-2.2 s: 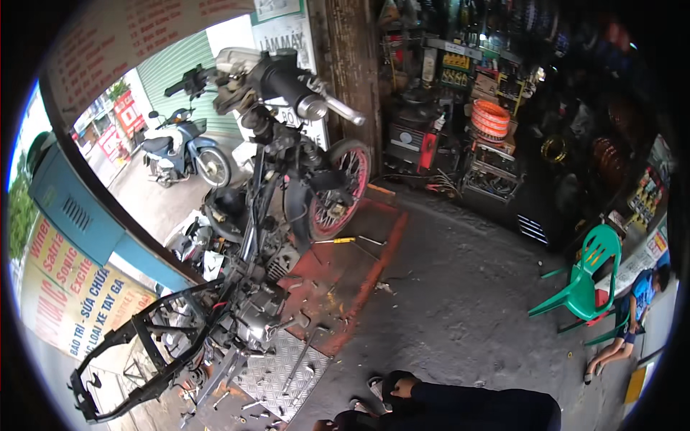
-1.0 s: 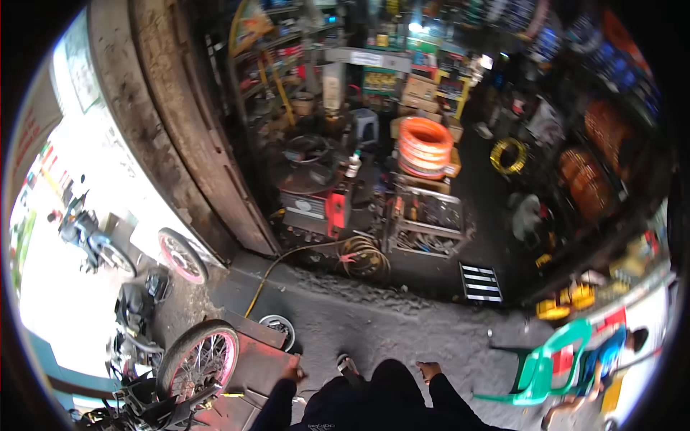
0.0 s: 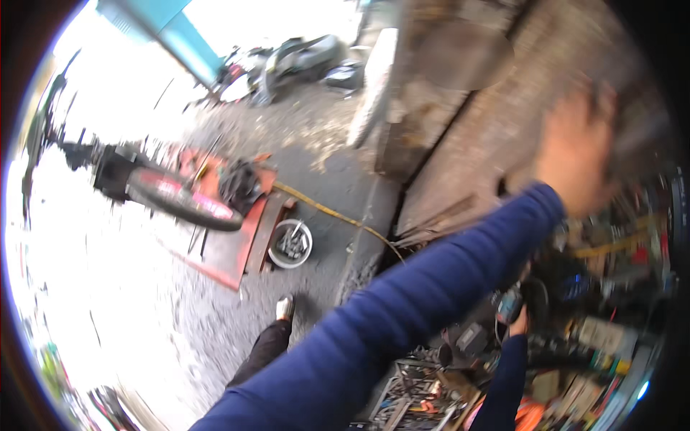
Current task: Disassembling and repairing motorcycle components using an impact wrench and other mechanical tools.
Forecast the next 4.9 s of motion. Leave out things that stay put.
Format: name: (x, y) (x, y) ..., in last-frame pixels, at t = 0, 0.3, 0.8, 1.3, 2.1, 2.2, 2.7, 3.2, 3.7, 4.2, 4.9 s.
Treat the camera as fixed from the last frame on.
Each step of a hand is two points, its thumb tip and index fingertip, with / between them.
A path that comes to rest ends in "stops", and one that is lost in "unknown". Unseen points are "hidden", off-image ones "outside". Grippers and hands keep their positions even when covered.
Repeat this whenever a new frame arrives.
teal cordless impact wrench: (509, 306) (489, 330) (352, 313) (353, 306) (214, 337) (202, 335) (131, 313) (95, 296) (92, 248) (111, 226) (111, 215)
deep steel socket: hidden hidden hidden (307, 249) (168, 350) (158, 356) (110, 331) (89, 294) (91, 224) (114, 204) (118, 194)
left hand: (612, 184)/(596, 87) (536, 225)/(531, 155) (309, 274)/(306, 275) (309, 251)/(306, 253) (156, 343)/(161, 343) (147, 349)/(151, 349) (106, 324)/(110, 325) (84, 291)/(87, 290) (89, 227)/(92, 231) (115, 207)/(116, 213) (113, 197)/(115, 201)
right hand: (513, 319)/(526, 302) (486, 340)/(499, 322) (336, 316)/(340, 316) (342, 310)/(343, 312) (219, 353)/(214, 343) (211, 350)/(206, 340) unknown

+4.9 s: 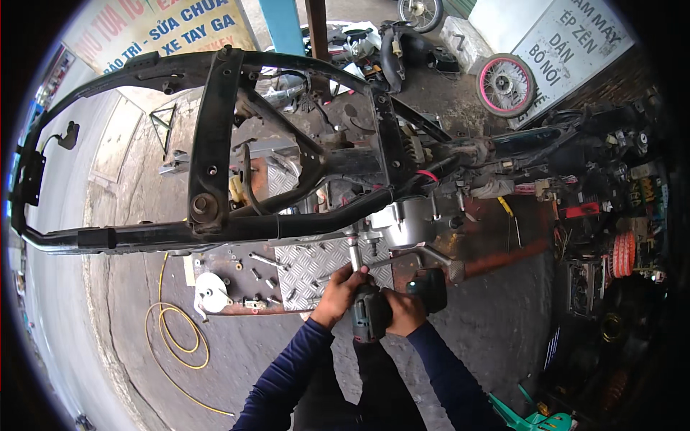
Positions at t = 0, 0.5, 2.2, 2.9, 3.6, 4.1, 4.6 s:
teal cordless impact wrench: (371, 310) (363, 308) (367, 312) (391, 340) (415, 347) (400, 326) (376, 315)
deep steel socket: (355, 256) (354, 252) (358, 263) (362, 296) (405, 314) (381, 281) (363, 266)
L-shaped socket wrench: (329, 276) (329, 276) (329, 276) (329, 276) (349, 296) (295, 324) (93, 323)
left hand: (365, 269)/(369, 275) (358, 260)/(370, 266) (373, 259)/(372, 270) (368, 299)/(382, 302) (342, 304)/(342, 299) (292, 338)/(285, 338) (78, 331)/(68, 309)
right hand: (379, 314)/(382, 297) (365, 306)/(368, 292) (367, 303)/(374, 297) (381, 334)/(382, 329) (415, 353)/(398, 348) (396, 328)/(379, 329) (372, 317)/(359, 315)

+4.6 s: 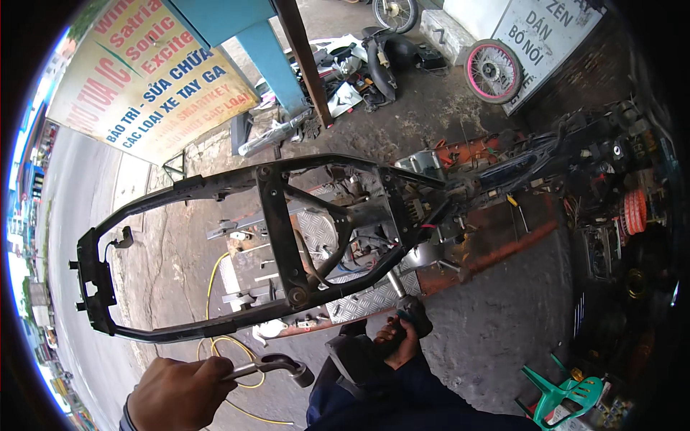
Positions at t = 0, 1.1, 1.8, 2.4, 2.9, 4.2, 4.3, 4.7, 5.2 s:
teal cordless impact wrench: (410, 318) (396, 320) (397, 321) (392, 319) (395, 321) (434, 340) (444, 350) (409, 389) (209, 371)
deep steel socket: (396, 283) (388, 287) (390, 286) (385, 284) (389, 293) (431, 306) (441, 316) (386, 360) (184, 347)
L-shaped socket wrench: (257, 367) (331, 161) hidden hidden hidden (299, 108) (283, 143) (208, 394) (242, 428)
left hand: (242, 376)/(231, 367) (331, 164)/(315, 161) (319, 176)/(322, 173) (328, 181)/(331, 180) (311, 182)/(324, 176) (298, 122)/(267, 120) (278, 163)/(242, 160) (208, 414)/(198, 415) (244, 422)/(246, 430)
right hand: (407, 320)/(398, 320) (388, 326)/(377, 324) (386, 325)/(377, 322) (377, 320)/(370, 315) (380, 325)/(375, 325) (415, 347)/(409, 339) (426, 359)/(420, 350) (398, 400)/(380, 393) (209, 381)/(206, 376)

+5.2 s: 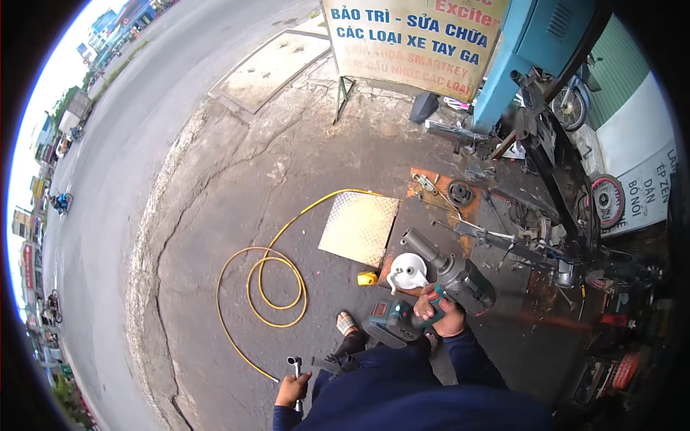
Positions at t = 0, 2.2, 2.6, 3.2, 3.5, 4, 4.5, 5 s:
teal cordless impact wrench: (460, 286) (554, 143) (568, 167) (557, 173) (552, 182) (547, 187) stops
deep steel socket: (422, 246) (576, 174) (585, 203) (547, 206) (543, 213) (539, 219) (535, 222) (533, 222)
L-shaped socket wrench: (298, 377) (603, 160) (611, 197) (558, 193) (560, 188) (553, 188) stops
left hand: (309, 371)/(304, 383) (601, 160)/(591, 159) (606, 189)/(598, 189) (563, 189)/(559, 193) (565, 187)/(558, 193) (557, 176)/(547, 200) stops
right hand: (446, 300)/(425, 293) (557, 138)/(563, 147) (575, 168)/(575, 182) (559, 176)/(558, 185) (552, 187)/(554, 194) (548, 196)/(544, 207) stops

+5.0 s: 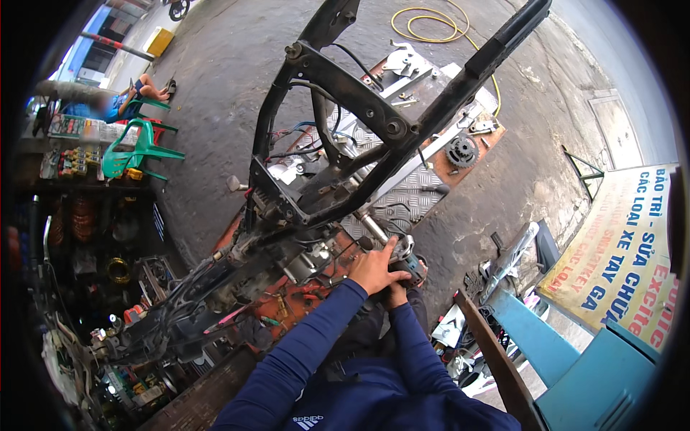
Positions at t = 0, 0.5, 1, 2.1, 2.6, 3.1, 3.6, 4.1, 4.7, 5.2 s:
teal cordless impact wrench: (404, 265) (398, 264) (401, 269) (400, 266) (405, 268) (404, 270) (430, 282) (455, 256) (449, 233) (451, 233)
deep steel socket: (373, 228) (374, 228) (384, 237) (377, 231) (380, 231) (382, 236) (411, 249) (436, 229) (428, 213) (429, 214)
L-shaped socket wrench: (400, 252) (282, 271) hidden hidden (286, 146) (284, 145) (231, 121) (391, 298) (369, 227) (371, 235)
left hand: (407, 274)/(392, 237) (275, 291)/(271, 269) (267, 147)/(267, 147) (279, 149)/(279, 151) (278, 146)/(278, 144) (279, 143)/(274, 142) (229, 127)/(226, 135) (383, 300)/(377, 298) (375, 236)/(371, 232) (416, 210)/(418, 205)
right hand: (387, 272)/(383, 262) (382, 273)/(374, 267) (383, 276)/(376, 271) (383, 276)/(378, 274) (387, 277)/(382, 275) (390, 280)/(382, 276) (414, 291)/(406, 287) (445, 266)/(438, 264) (440, 241)/(434, 241) (443, 242)/(437, 242)

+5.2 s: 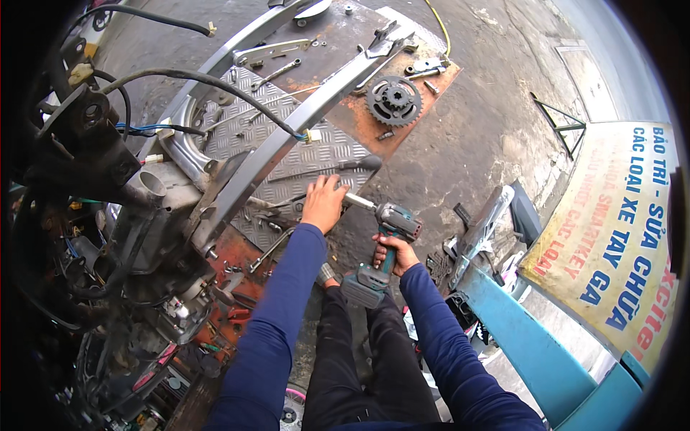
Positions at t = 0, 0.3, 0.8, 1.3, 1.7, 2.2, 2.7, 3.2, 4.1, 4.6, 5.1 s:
teal cordless impact wrench: (396, 224) (404, 218) (409, 217) (417, 230) (419, 239) (425, 243) (418, 251) (414, 270) (433, 249) (419, 292) (379, 312)
deep steel socket: (360, 201) (364, 200) (368, 200) (379, 207) (384, 212) (390, 216) (377, 226) (350, 191) (357, 192) (358, 219) (307, 348)
left hand: (339, 199)/(341, 191) (342, 200)/(350, 187) (336, 201)/(344, 191) (333, 198)/(337, 188) (334, 199)/(339, 186) (332, 199)/(335, 185) (365, 230)/(365, 221) (351, 199)/(345, 187) (357, 243)/(349, 235) (360, 238)/(354, 231) (325, 354)/(326, 351)
right hand: (385, 238)/(377, 238) (395, 234)/(384, 234) (404, 235)/(391, 237) (410, 246)/(397, 246) (412, 255)/(399, 254) (415, 259)/(404, 257) (406, 269)/(394, 267) (393, 284)/(388, 277) (409, 257)/(412, 250) (400, 302)/(405, 291) (364, 330)/(368, 316)

